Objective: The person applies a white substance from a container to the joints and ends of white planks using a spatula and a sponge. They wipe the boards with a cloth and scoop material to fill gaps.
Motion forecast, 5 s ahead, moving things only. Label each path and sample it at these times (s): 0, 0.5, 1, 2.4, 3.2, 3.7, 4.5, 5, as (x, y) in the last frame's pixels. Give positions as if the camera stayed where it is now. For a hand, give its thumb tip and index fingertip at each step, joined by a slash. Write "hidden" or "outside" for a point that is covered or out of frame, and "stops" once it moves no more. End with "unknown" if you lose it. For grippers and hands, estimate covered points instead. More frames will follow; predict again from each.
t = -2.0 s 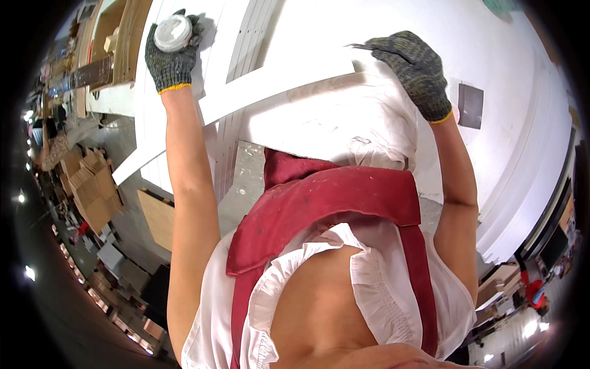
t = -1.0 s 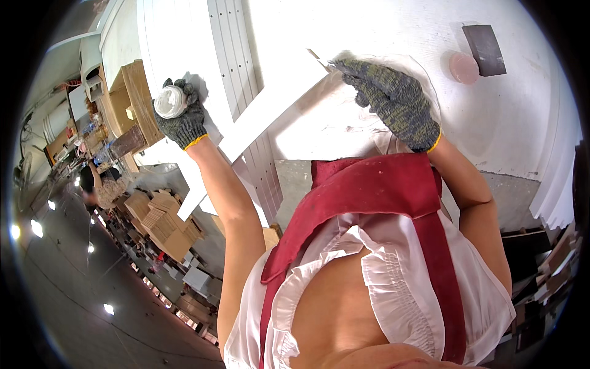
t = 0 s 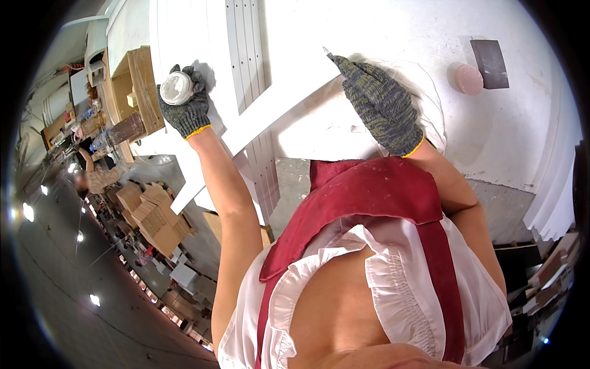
small metal spatula: (328, 54) (347, 79) (352, 84) (350, 67) (355, 80) (356, 86) (348, 69) (355, 75)
right hand: (355, 98)/(345, 74) (370, 118)/(359, 96) (372, 126)/(358, 101) (382, 66)/(365, 59) (377, 113)/(366, 93) (378, 120)/(369, 97) (374, 104)/(366, 83) (377, 114)/(369, 91)

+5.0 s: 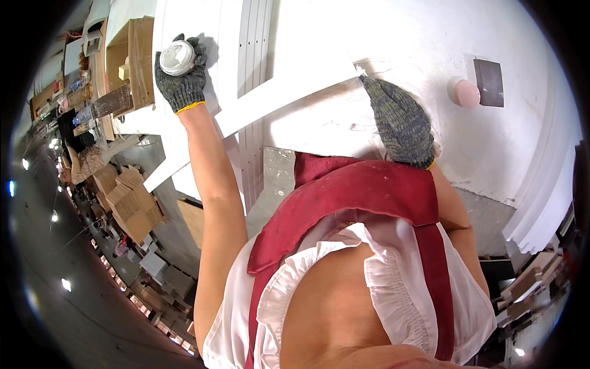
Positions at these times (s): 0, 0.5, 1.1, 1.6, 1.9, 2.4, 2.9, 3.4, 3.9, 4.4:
small metal spatula: (361, 72) (377, 45) (343, 50) (365, 70) (348, 52) (363, 79) (344, 65) (346, 75) (353, 52) (358, 46)
right hand: (377, 113)/(372, 89) (401, 75)/(390, 58) (385, 45)/(352, 37) (406, 71)/(376, 62) (394, 50)/(360, 41) (401, 74)/(375, 65) (379, 64)/(351, 56) (378, 66)/(359, 61) (370, 44)/(364, 36) (388, 56)/(372, 44)

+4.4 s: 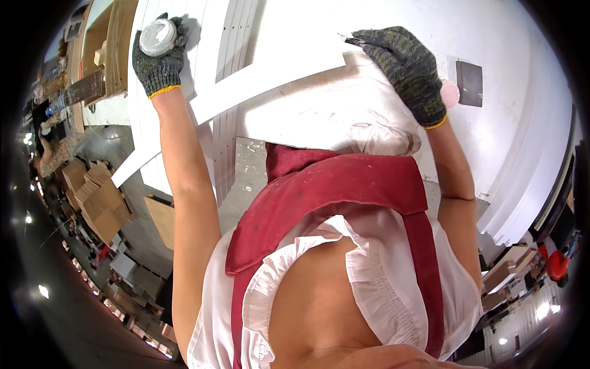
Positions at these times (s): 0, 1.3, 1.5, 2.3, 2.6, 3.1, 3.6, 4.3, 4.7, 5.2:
small round jar of white putty: (158, 38) (154, 40) (155, 38) (155, 39) (155, 39) (158, 37) (154, 39) (166, 30) (171, 26) (173, 25)
small metal spatula: (347, 38) (343, 61) (350, 70) (346, 60) (348, 58) (353, 73) (349, 61) (330, 60) (334, 59) (317, 72)
left hand: (148, 31)/(167, 17) (140, 34)/(164, 19) (138, 36)/(164, 18) (142, 34)/(166, 18) (139, 36)/(164, 19) (157, 28)/(168, 17) (144, 31)/(163, 18) (176, 21)/(171, 17) (159, 23)/(169, 16) (169, 17)/(176, 13)
right hand: (376, 50)/(362, 37) (370, 87)/(355, 66) (379, 91)/(358, 71) (380, 81)/(355, 63) (382, 74)/(359, 57) (375, 90)/(366, 76) (371, 83)/(366, 68) (350, 73)/(346, 60) (361, 62)/(352, 53) (338, 79)/(331, 71)

